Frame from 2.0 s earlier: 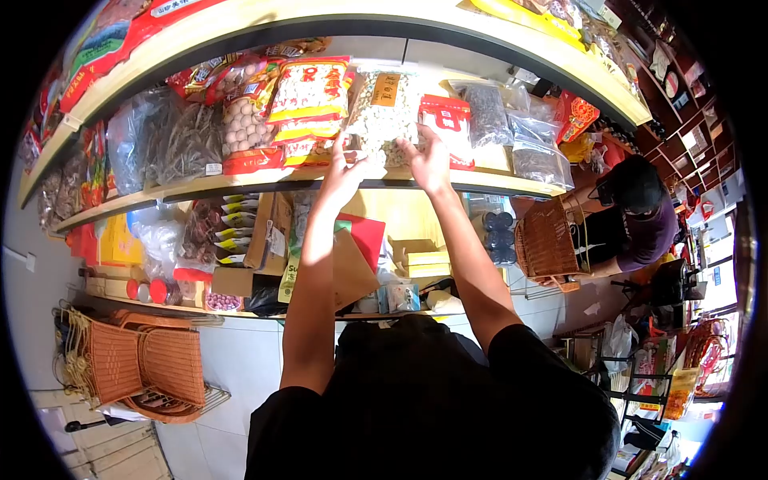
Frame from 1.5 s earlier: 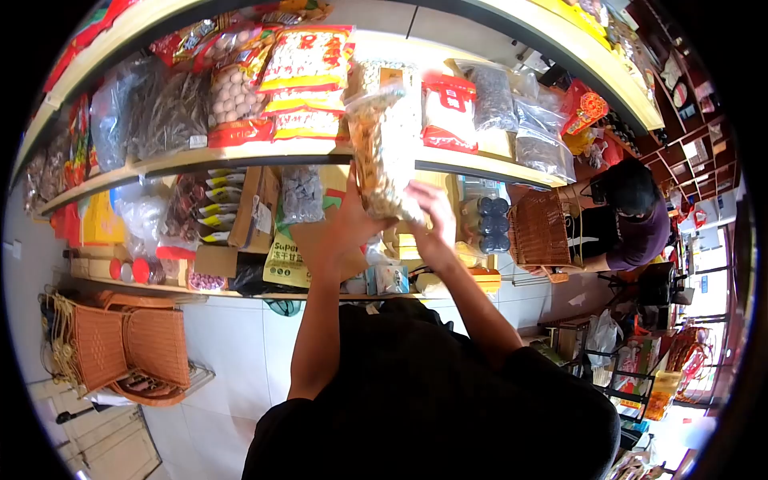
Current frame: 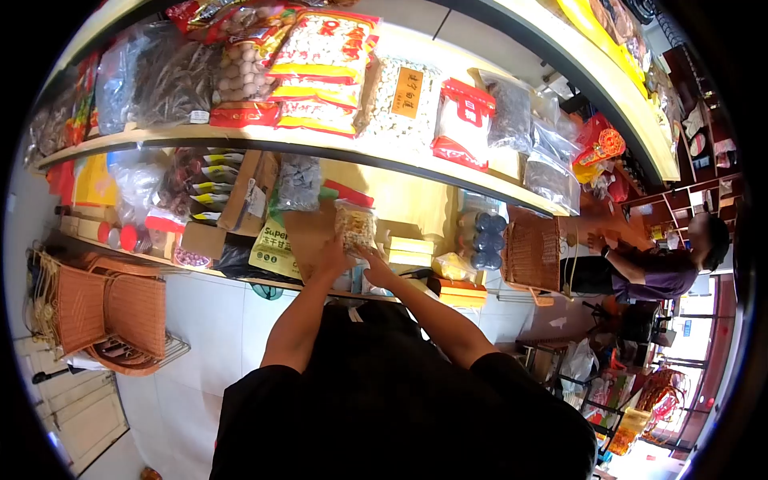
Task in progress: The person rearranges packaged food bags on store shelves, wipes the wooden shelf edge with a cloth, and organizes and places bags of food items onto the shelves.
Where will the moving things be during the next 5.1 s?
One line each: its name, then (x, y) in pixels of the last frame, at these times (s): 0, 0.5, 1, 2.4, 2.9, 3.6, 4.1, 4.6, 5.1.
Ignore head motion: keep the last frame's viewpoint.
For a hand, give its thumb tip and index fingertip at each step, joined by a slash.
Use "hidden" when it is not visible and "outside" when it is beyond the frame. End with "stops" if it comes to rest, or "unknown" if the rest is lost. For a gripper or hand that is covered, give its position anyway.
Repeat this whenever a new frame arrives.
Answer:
clear bag of lotus seeds with orange label: (402, 102) (402, 102) (402, 102) (401, 118) (377, 176) (356, 260) (354, 230) stops
left hand: (351, 257)/(343, 225) (345, 255)/(334, 245) (313, 259)/(320, 255) (370, 153)/(350, 111) (350, 219)/(335, 191) (345, 289)/(336, 268) (360, 263)/(346, 241) (353, 261)/(343, 246) (331, 292)/(328, 283)
right hand: (366, 270)/(354, 241) (360, 276)/(358, 249) (364, 268)/(363, 255) (400, 169)/(429, 138) (373, 237)/(396, 205) (369, 288)/(375, 264) (361, 269)/(378, 240) (374, 273)/(376, 268) (387, 283)/(383, 277)

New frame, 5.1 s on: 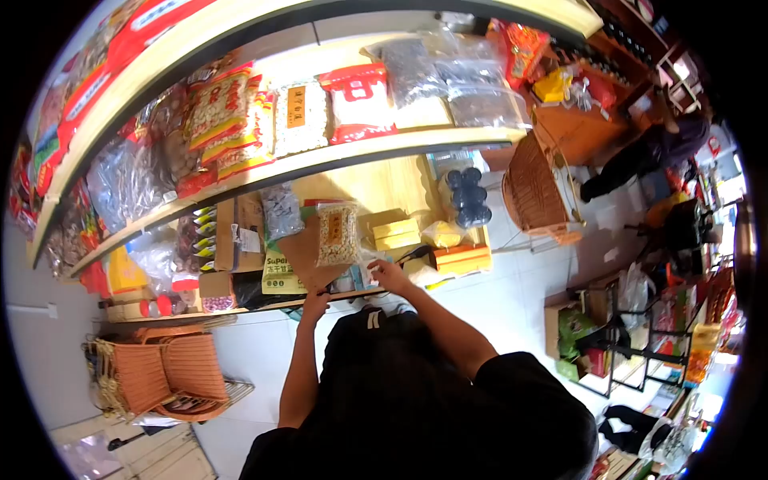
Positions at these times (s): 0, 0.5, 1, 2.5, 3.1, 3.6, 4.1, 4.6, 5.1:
red and yellow bag of seeds: (220, 104) (220, 104) (220, 104) (208, 111) (210, 112) (225, 211) (280, 293) (281, 238) (300, 244)
left hand: (328, 294)/(326, 288) (409, 269)/(410, 256) outside/(616, 463) (202, 153)/(175, 126) (202, 151)/(188, 120) (229, 270)/(204, 230) (276, 320)/(268, 291) (278, 263)/(269, 239) (292, 274)/(287, 251)
right hand: (372, 271)/(368, 267) (436, 293)/(432, 286) (481, 311)/(478, 304) (227, 138)/(236, 98) (230, 140)/(220, 101) (259, 252)/(232, 233) (298, 321)/(285, 304) (293, 262)/(289, 246) (298, 295)/(293, 284)

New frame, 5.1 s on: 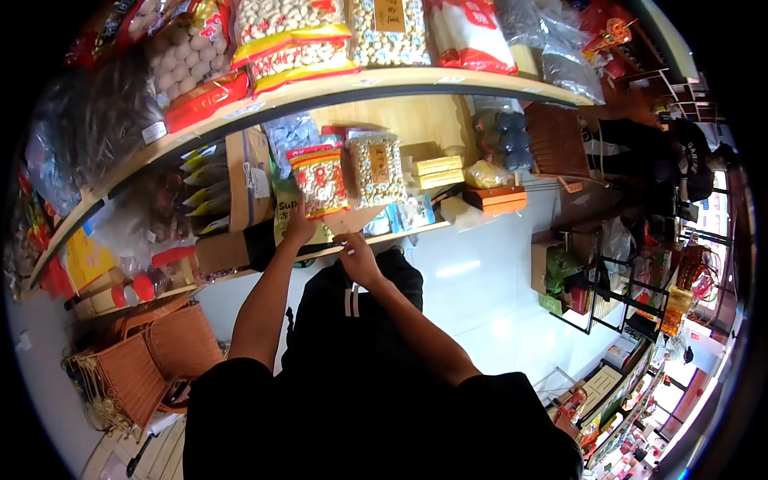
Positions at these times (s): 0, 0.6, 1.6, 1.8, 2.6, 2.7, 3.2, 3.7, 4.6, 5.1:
red and yellow bag of seeds: (319, 181) (300, 201) (300, 201) (300, 201) (300, 201) (300, 201) hidden hidden hidden hidden
red and yellow bag of seeds: (288, 20) (281, 5) outside (296, 0) (334, 232) (335, 234) (318, 181) (315, 178) (313, 189) (313, 189)
red and yellow bag of seeds: (301, 61) (301, 61) (301, 61) (301, 61) (301, 61) (301, 61) (301, 61) (301, 61) (289, 32) (288, 29)
left hand: (311, 219)/(301, 191) (283, 150)/(277, 112) (283, 46)/(240, 22) (291, 56)/(247, 36) (337, 265)/(316, 250) (335, 268)/(317, 254) (318, 213)/(299, 193) (312, 216)/(300, 196) (288, 99)/(250, 48) (286, 84)/(231, 43)
right hand: (344, 248)/(337, 235) (301, 57)/outside (288, 56)/outside (291, 64)/outside (342, 268)/(344, 235) (341, 272)/(342, 240) (357, 233)/(351, 213) (435, 273)/(429, 267) (320, 95)/(359, 23) (317, 84)/(348, 43)

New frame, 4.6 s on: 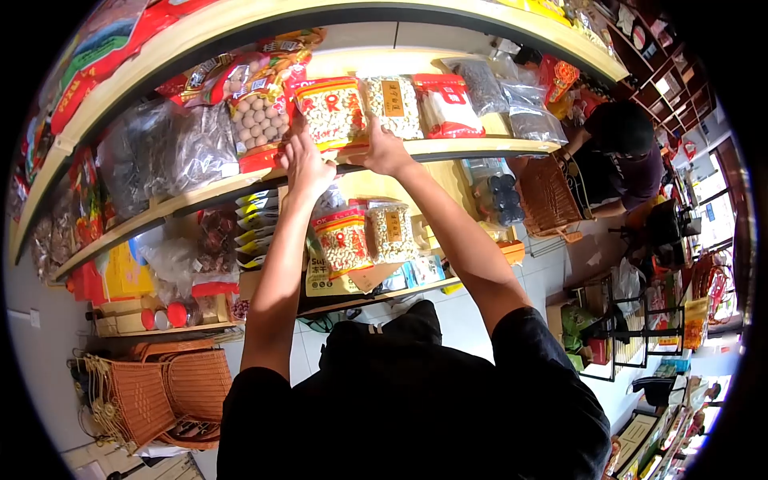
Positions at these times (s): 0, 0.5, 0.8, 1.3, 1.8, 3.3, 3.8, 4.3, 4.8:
red and yellow bag of seeds: (331, 114) (329, 113) (331, 112) (342, 196) (338, 255) (339, 238) stops
red and yellow bag of seeds: hidden hidden hidden (329, 120) (329, 120) (328, 116) (331, 115) (335, 114) (345, 104)
left hand: (328, 160)/(306, 122) (326, 152)/(290, 118) (330, 144)/(310, 115) (341, 246)/(314, 213) (342, 288)/(321, 264) (333, 162)/(321, 139) (321, 146)/(313, 121) (331, 147)/(323, 113) (344, 126)/(333, 80)
right hand: (349, 159)/(372, 110) (346, 154)/(366, 126) (344, 150)/(356, 122) (366, 242)/(378, 206) (357, 286)/(367, 260) (336, 138)/(352, 112) (348, 138)/(361, 118) (351, 142)/(365, 120) (356, 136)/(366, 109)

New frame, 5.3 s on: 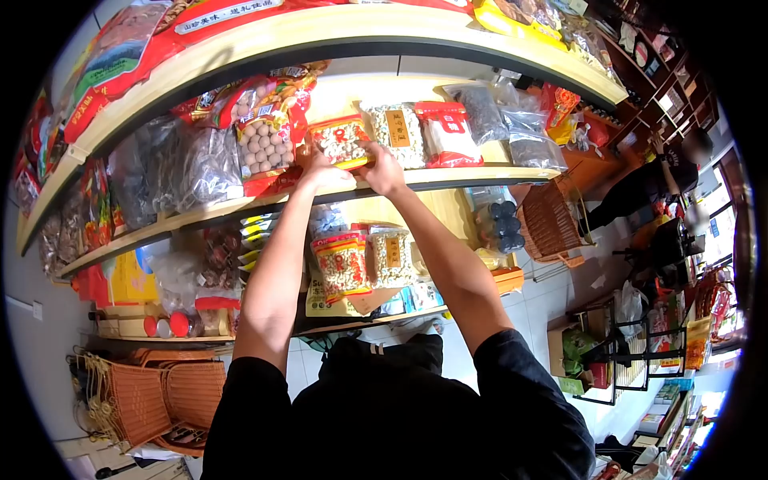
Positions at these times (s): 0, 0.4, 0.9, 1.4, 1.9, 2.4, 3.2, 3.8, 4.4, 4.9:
red and yellow bag of seeds: (340, 142) (340, 168) (353, 245) (342, 269) (340, 261) (342, 265) (343, 265) (343, 265) (343, 265) (351, 267)
left hand: (347, 172)/(320, 138) (343, 198)/(325, 165) (362, 281)/(346, 257) (349, 299)/(333, 278) (344, 294)/(336, 274) (341, 302)/(321, 280) (338, 298)/(331, 294) (335, 300)/(332, 304) (333, 298)/(335, 299) (351, 242)/(341, 226)
right hand: (359, 167)/(362, 144) (357, 197)/(367, 165) (360, 279)/(370, 229) (349, 300)/(358, 259) (350, 281)/(358, 250) (363, 287)/(369, 274) (367, 292)/(365, 290) (367, 292)/(368, 296) (376, 299)/(373, 300) (421, 234)/(417, 223)

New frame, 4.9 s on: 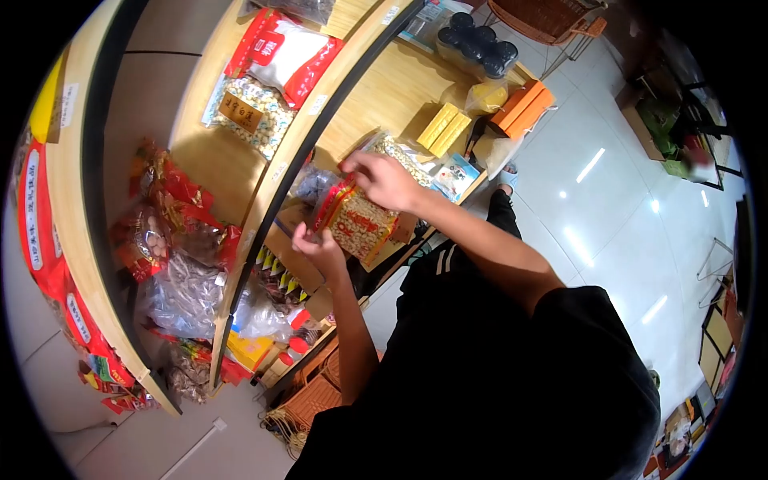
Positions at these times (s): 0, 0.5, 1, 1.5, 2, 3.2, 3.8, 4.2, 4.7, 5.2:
clear bag of lotus seeds with orange label: (251, 115) (244, 112) (229, 122) (228, 120) (244, 124) (243, 143) (240, 149) (230, 148) (347, 278) (339, 247)
left hand: (321, 226)/(302, 223) (254, 134)/(244, 141) (230, 143)/(242, 145) (227, 142)/(232, 148) (234, 140)/(236, 142) (274, 178)/(222, 171) (266, 181)/(203, 184) (261, 181)/(211, 175) (372, 315)/(336, 300) (362, 281)/(331, 266)
right hand: (361, 177)/(348, 169) (275, 142)/(267, 125) (256, 142)/(241, 120) (244, 130)/(245, 100) (244, 126)/(242, 105) (244, 122)/(273, 111) (238, 156)/(261, 127) (237, 157)/(255, 135) (398, 298)/(379, 270) (380, 264)/(364, 242)

